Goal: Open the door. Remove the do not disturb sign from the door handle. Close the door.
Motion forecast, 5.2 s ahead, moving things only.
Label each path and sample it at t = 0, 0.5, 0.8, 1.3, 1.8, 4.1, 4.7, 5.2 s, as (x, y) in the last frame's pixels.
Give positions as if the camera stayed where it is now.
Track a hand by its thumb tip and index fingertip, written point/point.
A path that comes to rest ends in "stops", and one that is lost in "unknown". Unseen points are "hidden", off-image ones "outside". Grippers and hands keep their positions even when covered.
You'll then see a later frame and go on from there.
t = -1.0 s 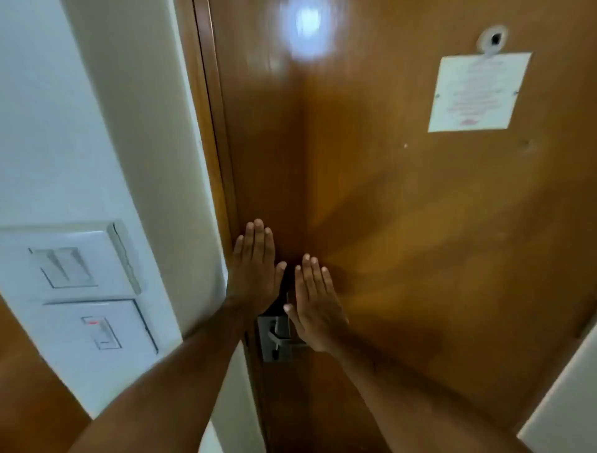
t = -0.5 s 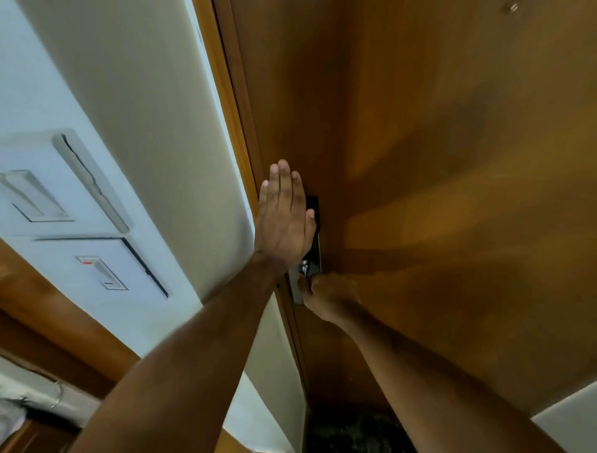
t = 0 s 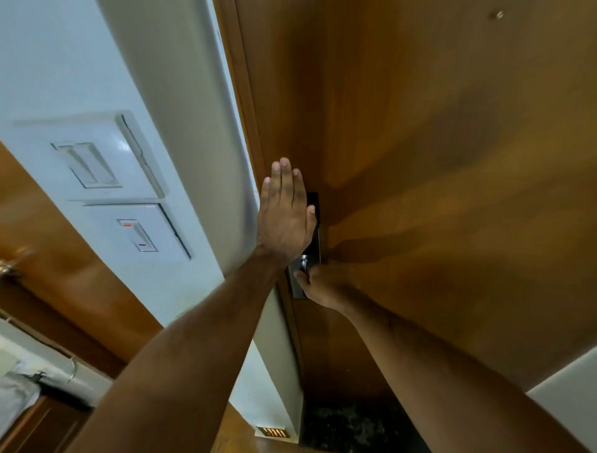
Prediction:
brown wooden door: (415, 187) (444, 223) (513, 269) outside hidden (573, 329) (448, 204) (436, 196)
white do not disturb sign: hidden hidden hidden outside outside (251, 365) (197, 296) (210, 284)
left hand: (311, 202)/(291, 170) (295, 308)/(265, 257) (246, 370)/(248, 306) outside outside (232, 334)/(240, 329) (168, 285)/(169, 277) (179, 274)/(180, 266)
right hand: (295, 268)/(318, 290) (305, 348)/(336, 372) outside unknown

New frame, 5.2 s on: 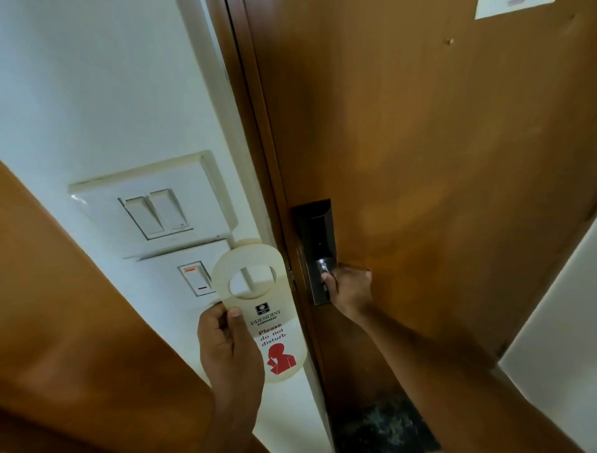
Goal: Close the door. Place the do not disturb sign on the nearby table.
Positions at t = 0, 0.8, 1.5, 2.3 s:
brown wooden door: (420, 187) (432, 194) stops
white do not disturb sign: (262, 313) (269, 312) outside outside
left hand: (233, 311)/(232, 303) (242, 311)/(238, 304) outside outside
right hand: (326, 271)/(331, 287) (320, 342)/(336, 283) outside outside

